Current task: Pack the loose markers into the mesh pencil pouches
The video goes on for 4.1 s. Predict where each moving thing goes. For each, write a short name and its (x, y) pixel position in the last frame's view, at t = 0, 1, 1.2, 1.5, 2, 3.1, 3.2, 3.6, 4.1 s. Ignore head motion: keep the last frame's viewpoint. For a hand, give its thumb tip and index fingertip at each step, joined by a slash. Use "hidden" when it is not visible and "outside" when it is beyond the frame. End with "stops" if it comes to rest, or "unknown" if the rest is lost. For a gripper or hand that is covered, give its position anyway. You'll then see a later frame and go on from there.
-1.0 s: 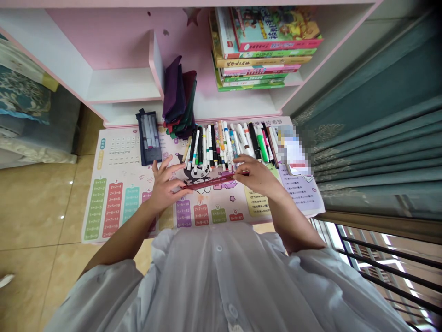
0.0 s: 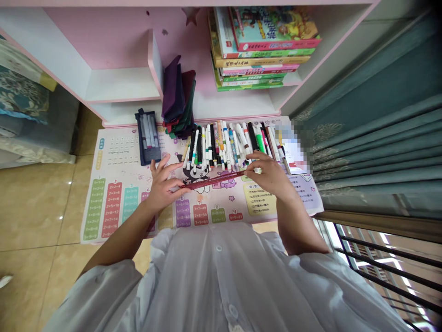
red mesh pencil pouch: (215, 180) (216, 179) (217, 179) (217, 179) (219, 178) (191, 186) (190, 192) (191, 198) (193, 193)
left hand: (190, 188)/(180, 189) (190, 188)/(180, 188) (191, 188)/(180, 189) (191, 187)/(180, 189) (190, 190)/(180, 191) (184, 198)/(184, 199) (187, 189)/(184, 195) (180, 186)/(179, 194) (176, 183)/(174, 191)
right hand: (246, 171)/(247, 177) (254, 169)/(254, 173) (255, 169)/(255, 173) (257, 169)/(258, 173) (259, 166)/(259, 169) (191, 189)/(198, 195) (188, 194)/(192, 197) (189, 197)/(195, 202) (194, 187)/(200, 191)

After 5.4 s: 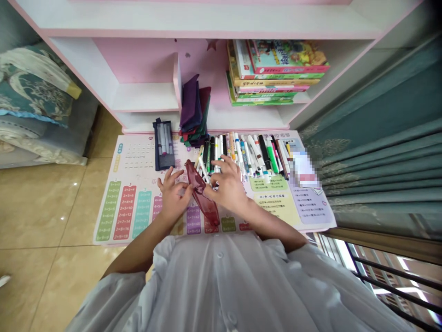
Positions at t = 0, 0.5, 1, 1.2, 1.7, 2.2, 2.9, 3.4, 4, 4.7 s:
slim white marker with light blue tip: (204, 172) (199, 193) (200, 201) (200, 201) (200, 201) (200, 201) (200, 201) hidden hidden hidden
black marker: (205, 153) (205, 153) (205, 153) (205, 153) (205, 153) (206, 150) (204, 176) (200, 191) (198, 194) (201, 197)
right hand: (209, 183)/(211, 189) (202, 198)/(202, 197) (203, 179)/(207, 184) (205, 162)/(210, 165) (200, 156)/(209, 151) (204, 155)/(210, 152) (209, 188)/(213, 192) (204, 200)/(205, 197) (202, 195)/(204, 196) (212, 160)/(217, 156)

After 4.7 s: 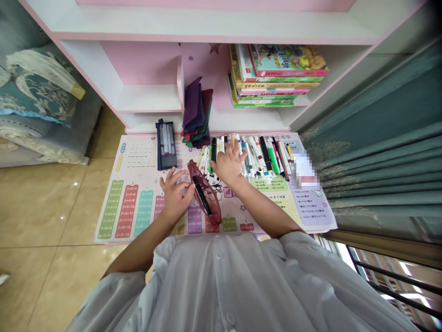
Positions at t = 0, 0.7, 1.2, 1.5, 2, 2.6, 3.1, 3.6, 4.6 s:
black marker with green end: (214, 149) (214, 148) (214, 149) (218, 152) (204, 183) (201, 189) (205, 191) stops
right hand: (213, 160)/(218, 157) (214, 161)/(221, 154) (215, 161)/(219, 157) (221, 165)/(222, 165) (210, 197)/(211, 198) (204, 200)/(206, 195) (209, 174)/(212, 179) (207, 164)/(212, 160) (215, 173)/(216, 176)

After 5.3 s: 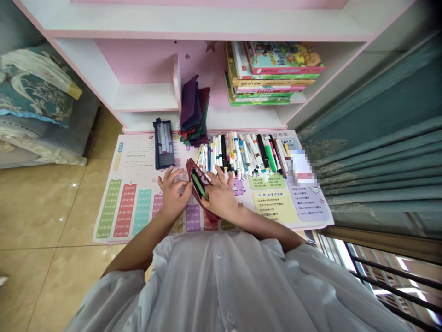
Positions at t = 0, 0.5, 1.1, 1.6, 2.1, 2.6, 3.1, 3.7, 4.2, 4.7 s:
black and pink marker: (227, 148) (227, 148) (227, 148) (227, 148) (226, 143) (227, 150) (200, 184) (199, 183) (201, 187) (201, 187)
right hand: (204, 197)/(204, 194) (203, 188)/(206, 191) (227, 157)/(229, 154) (230, 151)/(229, 140) (227, 153)/(229, 144) (226, 162)/(226, 160) (210, 198)/(209, 198) (201, 194)/(205, 196) (236, 152)/(241, 152) (234, 153)/(240, 152)

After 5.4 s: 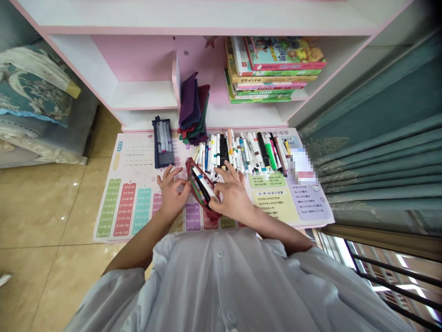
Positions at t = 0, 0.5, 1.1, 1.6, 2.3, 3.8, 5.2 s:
thick white marker: (218, 146) (218, 146) (218, 146) (218, 148) (216, 154) (201, 183) hidden
right hand: (214, 197)/(216, 200) (204, 198)/(205, 197) (214, 167)/(217, 170) (218, 162)/(225, 155) (221, 168)/(223, 171) (206, 196)/(209, 196) (213, 186)/(213, 194)

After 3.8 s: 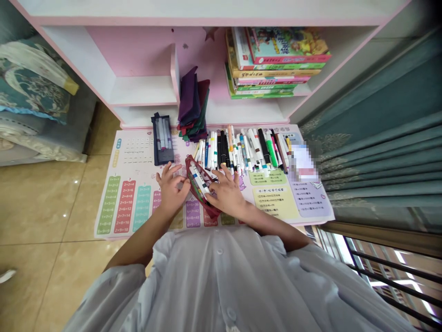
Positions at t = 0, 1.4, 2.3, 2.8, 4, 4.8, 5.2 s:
red mesh pencil pouch: (202, 188) (204, 182) (219, 181) (229, 180) stops
right hand: (206, 194)/(209, 193) (213, 183)/(213, 191) (213, 187)/(216, 185) (189, 181)/(199, 183) (201, 182)/(200, 187) (204, 181)/(203, 187) (205, 181)/(204, 187)

